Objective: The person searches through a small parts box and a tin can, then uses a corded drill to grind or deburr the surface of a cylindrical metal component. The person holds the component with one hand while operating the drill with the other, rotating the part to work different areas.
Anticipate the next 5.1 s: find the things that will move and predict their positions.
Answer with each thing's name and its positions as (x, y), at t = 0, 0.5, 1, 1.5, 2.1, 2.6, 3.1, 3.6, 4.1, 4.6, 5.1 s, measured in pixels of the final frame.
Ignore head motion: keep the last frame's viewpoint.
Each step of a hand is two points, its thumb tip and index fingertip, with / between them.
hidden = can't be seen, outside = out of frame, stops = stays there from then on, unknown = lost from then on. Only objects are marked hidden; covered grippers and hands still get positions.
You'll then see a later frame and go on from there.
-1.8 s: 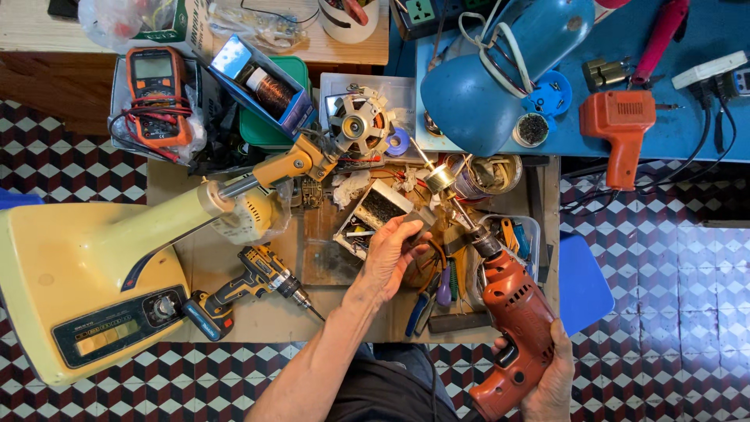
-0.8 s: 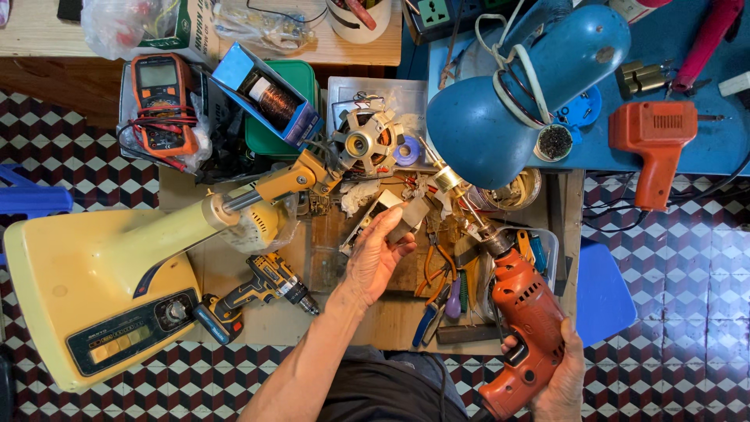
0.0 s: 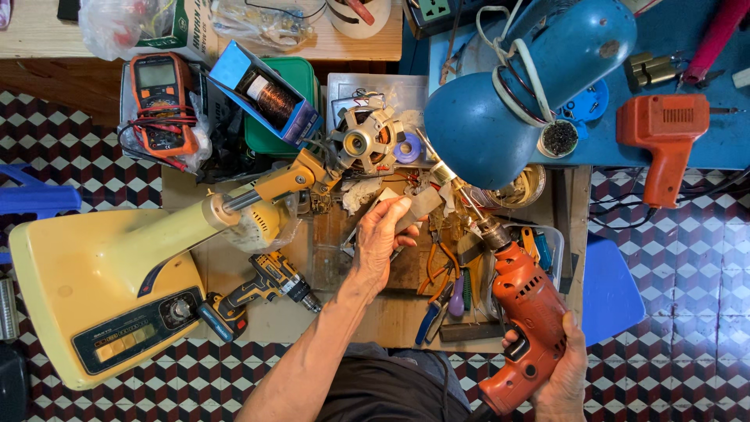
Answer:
orange corded drill: (529, 307) (525, 305) (525, 311) (528, 315) (525, 316) (529, 314) (527, 312) (530, 298) (515, 301) (516, 309) (516, 320)
cylindrical metal rotor with shaft: (444, 172) (435, 170) (440, 172) (444, 173) (441, 175) (446, 175) (441, 172) (437, 161) (425, 167) (424, 174) (427, 183)
small grey piece of sandpaper: (422, 205) (425, 214) (443, 224) (434, 226) (456, 219) (438, 223) (441, 209) (426, 201) hidden hidden hidden
left hand: (405, 202)/(415, 203) (415, 224)/(421, 197) (429, 222)/(429, 203) (426, 231)/(419, 204) (448, 220)/(453, 209) (437, 209)/(445, 205) (434, 203)/(438, 199) (415, 187)/(424, 193) (440, 202)/(443, 197) (428, 213)/(436, 202) (434, 218)/(443, 213)
right hand: (571, 316)/(538, 299) (565, 316)/(534, 298) (566, 321)/(535, 302) (568, 327)/(535, 306) (564, 328)/(534, 308) (568, 328)/(538, 309) (567, 322)/(537, 305) (570, 308)/(538, 289) (555, 311)/(523, 290) (556, 318)/(525, 298) (558, 331)/(526, 312)

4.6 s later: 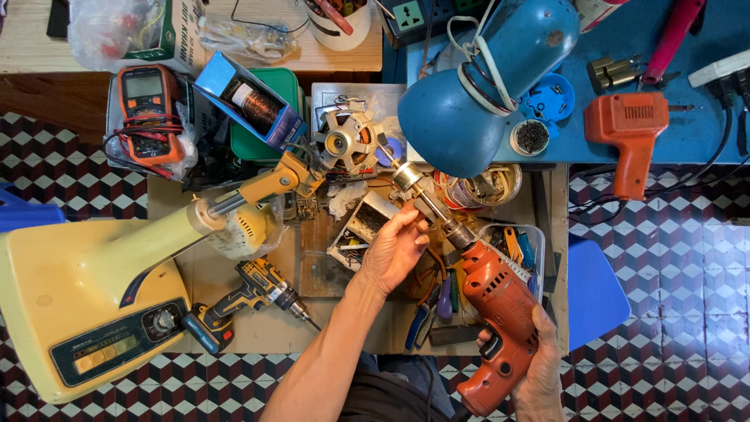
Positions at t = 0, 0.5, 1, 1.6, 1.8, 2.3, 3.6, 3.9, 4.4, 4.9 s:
orange corded drill: (500, 305) (500, 316) (499, 317) (495, 317) (496, 320) (519, 327) (468, 294) (467, 282) (469, 272) (472, 270)
cylindrical metal rotor with shaft: (407, 177) (410, 186) (411, 186) (403, 188) (403, 189) (411, 198) (331, 223) (328, 222) (331, 217) (335, 215)
left hand: (411, 213)/(419, 202) (417, 218)/(425, 213) (420, 217)/(432, 218) (417, 214)/(427, 212) (419, 217)/(427, 214) (428, 224)/(442, 216) (354, 243)/(359, 230) (352, 241)/(357, 230) (355, 234)/(361, 223) (358, 233)/(365, 221)
right hand: (538, 310)/(509, 295) (540, 323)/(511, 308) (539, 327)/(509, 314) (534, 327)/(502, 315) (536, 330)/(504, 318) (557, 336)/(528, 318) (496, 283)/(473, 275) (496, 269)/(473, 263) (498, 259)/(472, 258) (502, 255)/(479, 256)

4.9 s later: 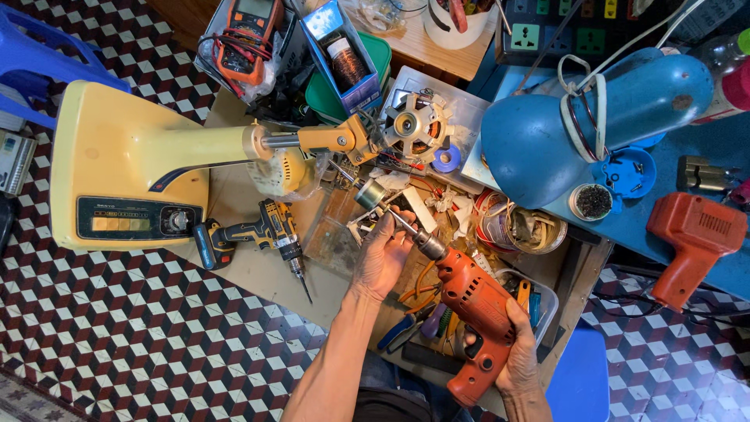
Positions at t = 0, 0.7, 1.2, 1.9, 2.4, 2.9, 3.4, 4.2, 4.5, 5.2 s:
orange corded drill: (476, 302) (477, 302) (479, 304) (480, 306) (487, 307) stops
cylindrical metal rotor with shaft: (370, 195) (371, 195) (371, 197) (373, 197) (382, 195) stops
left hand: (385, 219)/(396, 211) (385, 219)/(397, 212) (387, 222)/(398, 215) (389, 224)/(398, 216) (401, 225)/(412, 219) (401, 222)/(411, 216) (407, 224)/(419, 218) (400, 224)/(412, 218) stops
right hand: (512, 301)/(488, 293) (514, 303)/(487, 295) (515, 304)/(490, 297) (518, 308)/(490, 298) (523, 311)/(498, 298) (525, 311)/(498, 299) stops

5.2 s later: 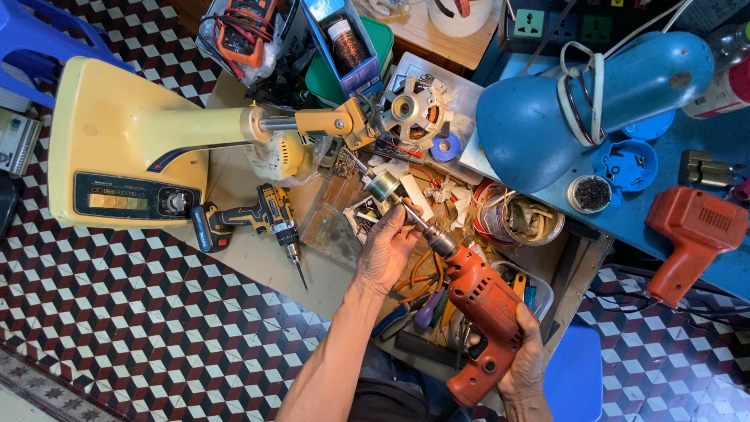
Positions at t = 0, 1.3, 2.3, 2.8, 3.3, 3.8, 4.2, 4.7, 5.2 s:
orange corded drill: (485, 299) (488, 302) (492, 304) (489, 305) (491, 306) (492, 305) (494, 304) (481, 315) (491, 312)
cylindrical metal rotor with shaft: (383, 185) (389, 184) (395, 183) (390, 186) (393, 187) (393, 186) (396, 185) (397, 186) (407, 182)
left hand: (397, 211)/(408, 205) (404, 211)/(413, 207) (412, 216)/(420, 212) (404, 215)/(413, 212) (409, 218)/(416, 216) (407, 216)/(413, 215) (410, 215)/(416, 214) (404, 211)/(412, 209) (416, 207)/(422, 203)
right hand: (522, 306)/(496, 292) (526, 309)/(499, 295) (528, 312)/(502, 296) (526, 312)/(500, 295) (528, 312)/(500, 296) (528, 311)/(502, 296) (530, 312)/(504, 296) (518, 322)/(488, 307) (535, 325)/(502, 304)

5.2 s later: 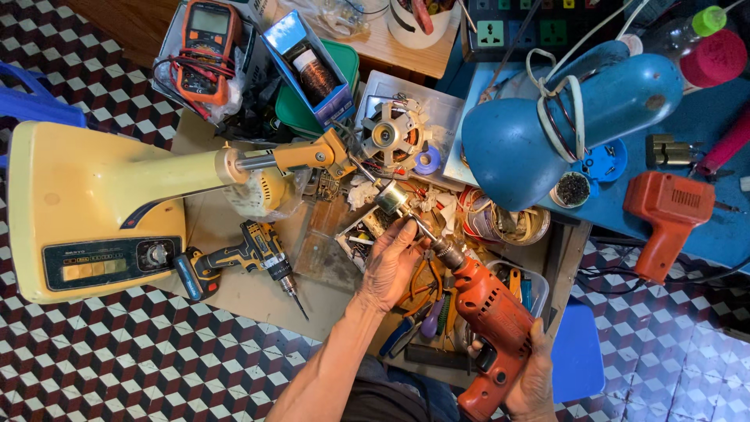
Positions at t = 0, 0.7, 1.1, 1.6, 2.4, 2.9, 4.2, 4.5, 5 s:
orange corded drill: (495, 314) (509, 304) (505, 311) (516, 322) (513, 320) (511, 319) (504, 313) (501, 315) (491, 312)
cylindrical metal rotor with shaft: (393, 198) (395, 199) (392, 201) (399, 207) (397, 206) (394, 203) (389, 201) (383, 205) (372, 209)
left hand: (408, 226)/(413, 221) (425, 227)/(434, 219) (425, 220)/(430, 216) (427, 226)/(440, 218) (425, 228)/(434, 217) (418, 225)/(431, 217) (417, 227)/(421, 225) (404, 226)/(412, 223) (394, 231)/(402, 224)
right hand: (539, 321)/(503, 304) (545, 311)/(515, 293) (541, 324)/(518, 304) (550, 340)/(521, 314) (547, 336)/(520, 312) (544, 335)/(517, 310) (539, 328)/(515, 306) (535, 330)/(511, 308) (527, 320)/(499, 303)

